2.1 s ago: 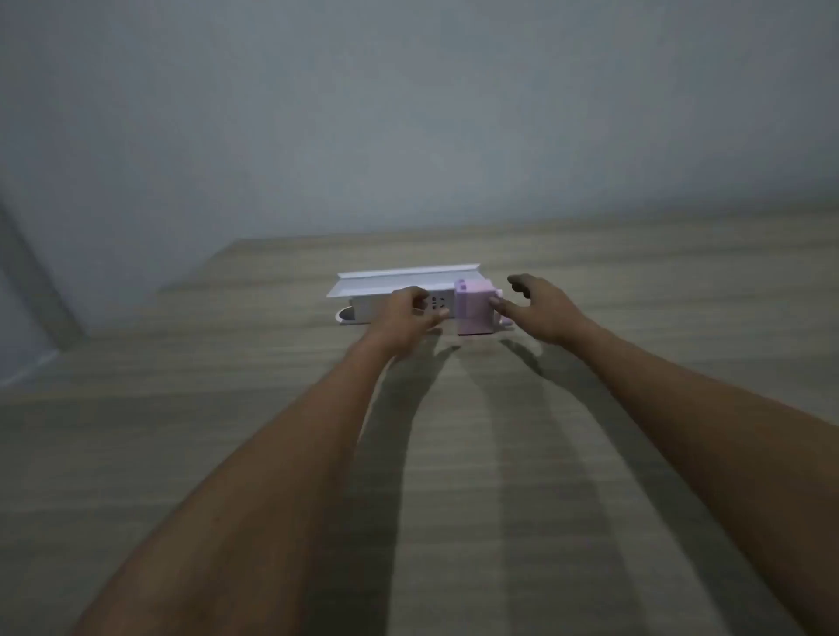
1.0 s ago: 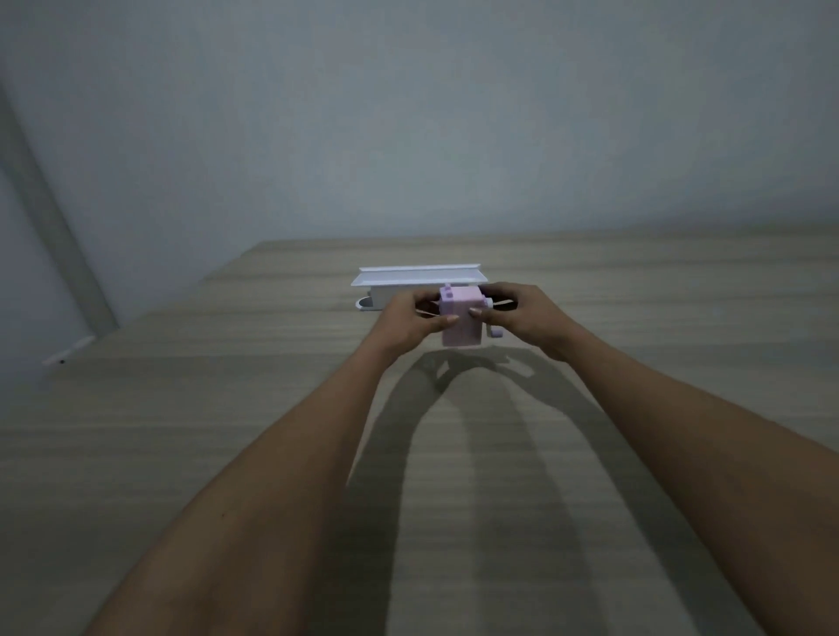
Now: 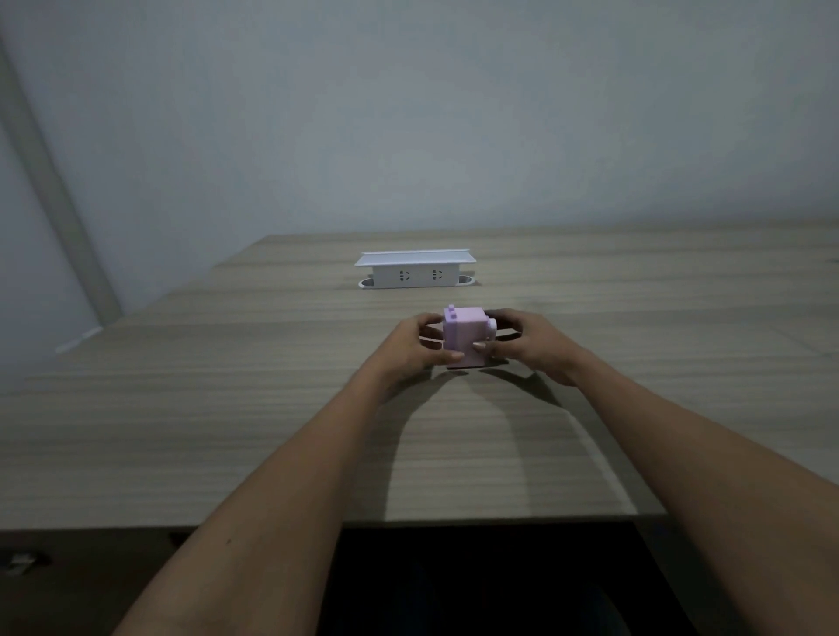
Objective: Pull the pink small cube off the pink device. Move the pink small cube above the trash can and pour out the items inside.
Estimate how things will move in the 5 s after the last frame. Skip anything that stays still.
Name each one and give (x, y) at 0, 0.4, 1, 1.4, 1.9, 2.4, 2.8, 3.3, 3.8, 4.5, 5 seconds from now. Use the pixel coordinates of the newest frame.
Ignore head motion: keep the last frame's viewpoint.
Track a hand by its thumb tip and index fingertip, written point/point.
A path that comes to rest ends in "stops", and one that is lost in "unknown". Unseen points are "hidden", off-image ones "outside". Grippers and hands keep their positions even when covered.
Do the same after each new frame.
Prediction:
small translucent pink shavings drawer: (454, 355) (453, 356) (397, 330) (455, 265) (644, 247) outside outside outside outside outside outside
left hand: (460, 361)/(449, 322) (453, 368)/(448, 336) (391, 347)/(377, 316) (446, 284)/(431, 251) (633, 266)/(608, 239) outside outside outside outside outside outside
right hand: (479, 349)/(477, 316) (480, 355)/(478, 331) (477, 333)/(485, 299) (487, 272)/(491, 246) (671, 258)/(661, 235) outside outside outside outside outside outside

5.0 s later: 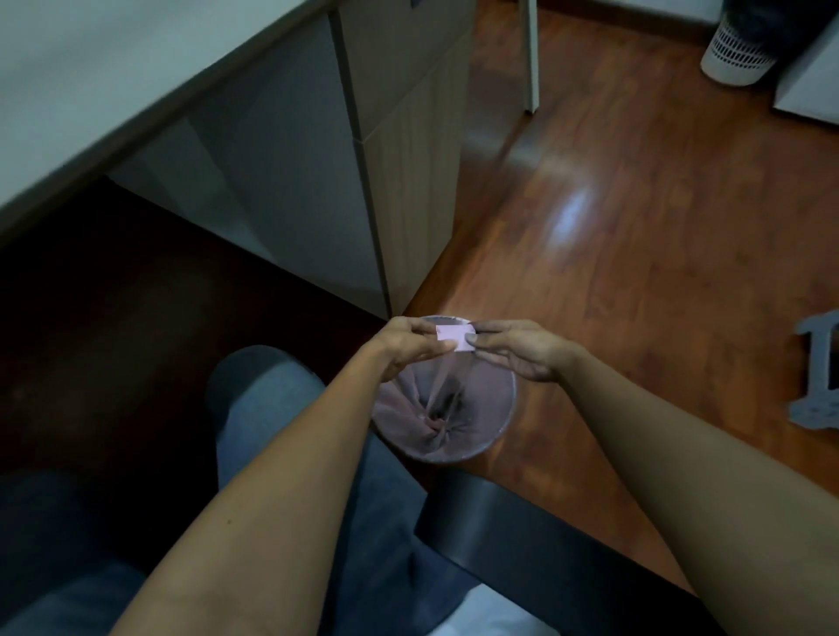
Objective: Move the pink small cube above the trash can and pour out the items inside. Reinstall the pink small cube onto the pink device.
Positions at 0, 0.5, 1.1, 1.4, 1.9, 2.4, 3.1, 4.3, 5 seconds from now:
small translucent pink shavings drawer: (455, 337) (425, 223) outside hidden hidden outside outside outside outside
left hand: (451, 350)/(440, 340) (420, 252)/(404, 215) outside unknown
right hand: (470, 340)/(465, 331) (444, 252)/(438, 214) outside unknown

